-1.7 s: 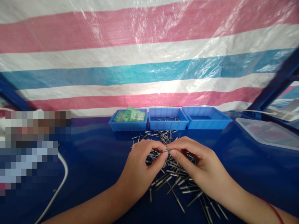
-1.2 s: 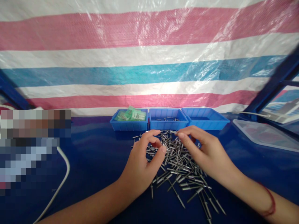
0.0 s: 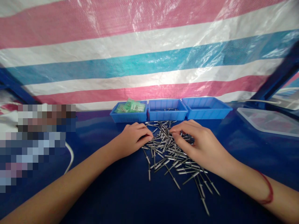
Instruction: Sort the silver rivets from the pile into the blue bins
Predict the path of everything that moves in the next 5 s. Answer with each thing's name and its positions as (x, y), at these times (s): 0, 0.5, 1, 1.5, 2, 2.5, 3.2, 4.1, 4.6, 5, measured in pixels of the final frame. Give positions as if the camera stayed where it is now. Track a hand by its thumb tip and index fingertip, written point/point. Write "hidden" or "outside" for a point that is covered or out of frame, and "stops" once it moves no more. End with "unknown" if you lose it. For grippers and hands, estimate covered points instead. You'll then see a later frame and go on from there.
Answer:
silver rivet: hidden hidden (154, 137) (165, 136) (165, 138) (165, 134) hidden hidden hidden hidden
left hand: (151, 137)/(152, 140) (154, 138)/(155, 141) (153, 137)/(155, 139) (161, 138)/(164, 136) (163, 140)/(163, 140) (158, 135)/(159, 128) (139, 135)/(142, 133) (165, 142)/(167, 143) (167, 145)/(164, 140) (165, 142)/(161, 145)
right hand: (176, 134)/(171, 137) (172, 138)/(167, 142) (171, 138)/(166, 142) (168, 139)/(165, 141) (170, 140)/(162, 140) (170, 136)/(167, 140) (177, 122)/(175, 119) (170, 138)/(165, 132) (166, 141)/(164, 143) (167, 142)/(161, 141)

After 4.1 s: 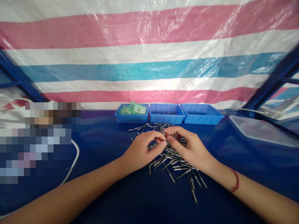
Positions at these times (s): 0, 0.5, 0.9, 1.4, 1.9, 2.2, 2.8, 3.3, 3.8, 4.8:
silver rivet: (165, 138) (163, 139) (162, 140) (162, 136) (179, 114) hidden hidden hidden hidden hidden
silver rivet: hidden (122, 153) (122, 153) (122, 153) (124, 154) (125, 155) (127, 156) (165, 138) (166, 140) (164, 134)
left hand: (164, 142)/(166, 143) (165, 144)/(163, 140) (164, 142)/(160, 144) (159, 138)/(160, 138) (160, 139)/(160, 127) (159, 137)/(161, 129) (119, 159)/(121, 160) (163, 138)/(164, 138) (166, 143)/(166, 141) (160, 138)/(160, 127)
right hand: (168, 138)/(164, 133) (165, 141)/(163, 143) (166, 141)/(160, 141) (166, 139)/(160, 140) (182, 119)/(180, 119) (186, 115)/(186, 113) (181, 124)/(178, 121) (167, 141)/(166, 143) (168, 141)/(164, 142) (170, 137)/(167, 141)

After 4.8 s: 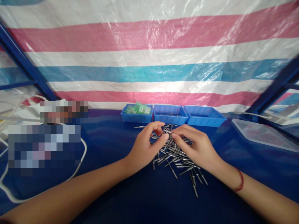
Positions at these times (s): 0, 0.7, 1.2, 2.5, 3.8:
silver rivet: hidden hidden (155, 132) (166, 134) hidden
left hand: (165, 136)/(165, 126) (150, 136)/(150, 138) (155, 131)/(154, 135) (162, 133)/(163, 133) (157, 141)/(158, 143)
right hand: (174, 135)/(171, 139) (178, 125)/(175, 122) (168, 137)/(165, 136) (170, 138)/(166, 140) (175, 131)/(172, 133)

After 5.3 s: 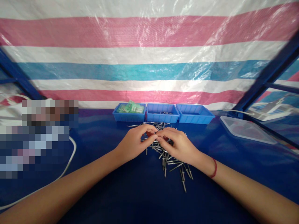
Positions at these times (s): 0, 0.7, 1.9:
left hand: (155, 136)/(157, 134) (154, 134)/(155, 133) (152, 121)/(152, 124)
right hand: (158, 139)/(155, 140) (159, 134)/(157, 135) (171, 120)/(170, 131)

